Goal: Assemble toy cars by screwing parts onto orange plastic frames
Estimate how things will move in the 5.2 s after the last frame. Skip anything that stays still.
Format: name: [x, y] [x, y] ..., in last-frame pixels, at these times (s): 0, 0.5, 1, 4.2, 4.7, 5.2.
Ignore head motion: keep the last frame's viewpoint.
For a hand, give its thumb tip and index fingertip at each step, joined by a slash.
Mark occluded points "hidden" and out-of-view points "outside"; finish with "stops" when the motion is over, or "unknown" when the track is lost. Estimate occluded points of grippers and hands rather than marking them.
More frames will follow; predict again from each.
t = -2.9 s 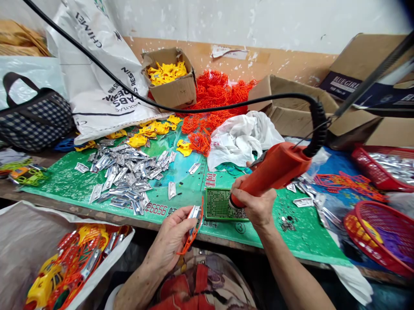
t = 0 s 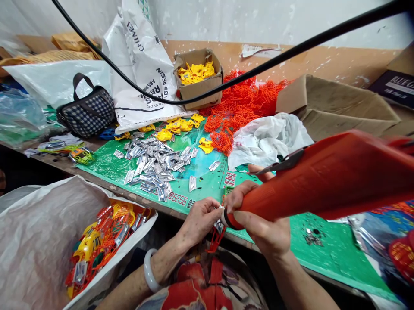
red electric screwdriver: [320, 181] [320, 181] [321, 185] [336, 121] [316, 122] [316, 122]
orange toy car frame with green window: [217, 234] hidden hidden [195, 226] [172, 225] [172, 222]
right hand: [232, 211]/[238, 199] [236, 211]/[240, 203] [232, 212]/[242, 196] [252, 172]/[314, 155] [193, 184]/[193, 179] [185, 183]/[188, 181]

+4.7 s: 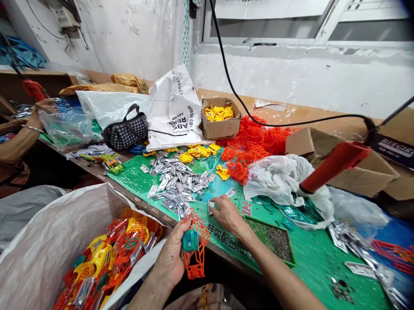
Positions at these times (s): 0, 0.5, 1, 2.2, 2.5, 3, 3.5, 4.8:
orange toy car frame with green window: [195, 245] [196, 242] [213, 236] [193, 235] [197, 234] [202, 235] [202, 237] [218, 251]
silver toy car side panel: [211, 208] [210, 207] [231, 229] hidden hidden hidden hidden [228, 217]
silver toy car side panel: hidden hidden hidden [200, 187] [212, 198] [213, 200] [224, 217] [239, 253]
left hand: [192, 222]/[193, 219] [194, 220]/[193, 216] [212, 216]/[211, 216] [188, 216]/[192, 215] [193, 215]/[195, 214] [198, 215]/[200, 214] [201, 214]/[203, 217] [218, 226]/[220, 230]
right hand: [213, 207]/[211, 202] [204, 205]/[207, 204] [227, 221]/[226, 219] [200, 193]/[202, 190] [218, 203]/[216, 202] [214, 210]/[215, 204] [228, 217]/[223, 223] [242, 253]/[239, 244]

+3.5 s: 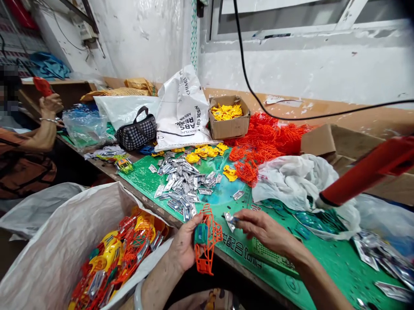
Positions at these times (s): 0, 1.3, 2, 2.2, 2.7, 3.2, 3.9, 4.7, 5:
orange toy car frame with green window: [206, 239] [222, 256] [207, 244] [207, 243] [217, 244] [222, 245] [221, 246] [205, 244] [192, 238]
silver toy car side panel: hidden [233, 221] [228, 217] [226, 216] [241, 237] [239, 244] [236, 242] [224, 241] [225, 221]
silver toy car side panel: [230, 220] [245, 260] [228, 248] stops
left hand: [205, 216]/[207, 219] [223, 229]/[225, 234] [204, 222]/[207, 222] [203, 222]/[205, 220] [214, 223]/[212, 221] [218, 224]/[215, 220] [214, 224]/[214, 223] [211, 232]/[205, 218] [194, 224]/[193, 216]
right hand: [233, 221]/[229, 226] [247, 261]/[245, 250] [231, 219]/[230, 218] [230, 219]/[227, 220] [237, 242]/[236, 243] [234, 248]/[228, 239] [233, 249]/[232, 250] [218, 239]/[212, 237] [230, 228]/[223, 220]

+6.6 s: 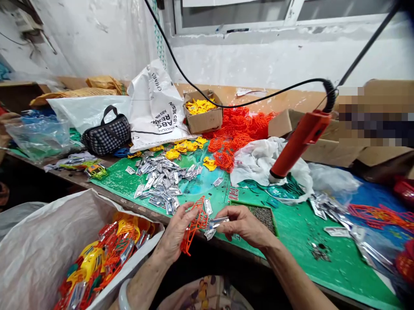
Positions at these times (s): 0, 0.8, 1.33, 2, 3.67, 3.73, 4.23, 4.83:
orange toy car frame with green window: [194, 225] [207, 233] [209, 234] [217, 216] [223, 217] [223, 219] [217, 216] [228, 220]
silver toy car side panel: [219, 222] [224, 231] [222, 236] [228, 224] [314, 201] hidden hidden hidden
silver toy car side panel: hidden hidden hidden hidden hidden [313, 203] [236, 222] [230, 222]
left hand: [198, 208]/[197, 204] [214, 216]/[212, 213] [215, 219]/[213, 214] [221, 203]/[217, 199] [229, 206]/[222, 199] [230, 205]/[223, 199] [217, 202]/[211, 194] [212, 213]/[207, 194]
right hand: [216, 231]/[217, 226] [224, 234]/[226, 220] [224, 239]/[223, 225] [232, 218]/[231, 213] [310, 203]/[313, 202] [305, 205]/[307, 208] [237, 227]/[235, 224] [231, 228]/[233, 231]

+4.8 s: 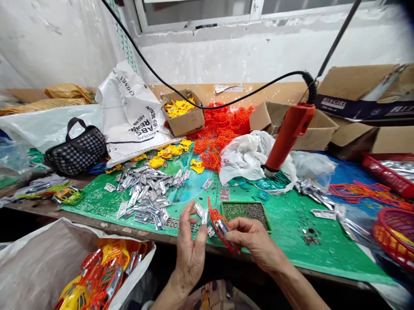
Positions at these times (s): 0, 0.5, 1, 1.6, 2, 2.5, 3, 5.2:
red electric screwdriver: [288, 138] [288, 138] [288, 138] [288, 138] [288, 138] [288, 138] [288, 138] [295, 129]
orange toy car frame with green window: [219, 227] [218, 224] [222, 225] [224, 231] [226, 235] [227, 238] [229, 241] [209, 244]
silver toy car side panel: [222, 229] [221, 239] [224, 239] [228, 252] hidden hidden hidden [210, 233]
left hand: [202, 223]/[195, 203] [221, 239]/[232, 239] [221, 240]/[231, 238] [220, 252]/[234, 246] [219, 257]/[233, 251] [220, 260]/[233, 257] [221, 261]/[235, 257] [213, 244]/[221, 249]
right hand: [223, 236]/[226, 237] [225, 236]/[223, 243] [234, 236]/[233, 238] [238, 249]/[238, 244] [239, 255]/[240, 252] [238, 259]/[237, 254] [240, 262]/[239, 266] [287, 139]/[297, 121]

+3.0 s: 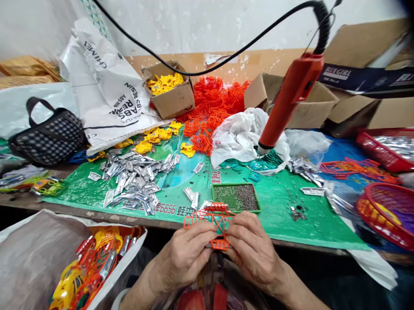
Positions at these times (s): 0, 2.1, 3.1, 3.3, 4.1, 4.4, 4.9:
red electric screwdriver: [289, 102] [290, 100] [249, 149] [249, 151] [250, 152] [261, 140] [240, 154]
orange toy car frame with green window: [215, 225] [195, 228] [198, 219] [198, 219] [201, 220] [201, 218] [201, 217]
left hand: [206, 245]/[220, 240] [199, 229]/[208, 232] [203, 218]/[211, 211] [204, 217]/[211, 211] [207, 219]/[214, 218] stops
right hand: [226, 244]/[224, 247] [280, 114]/[293, 93] [227, 164]/[230, 164] [227, 166]/[230, 166] [227, 168]/[230, 166] [233, 162]/[238, 158] [222, 186]/[232, 149]

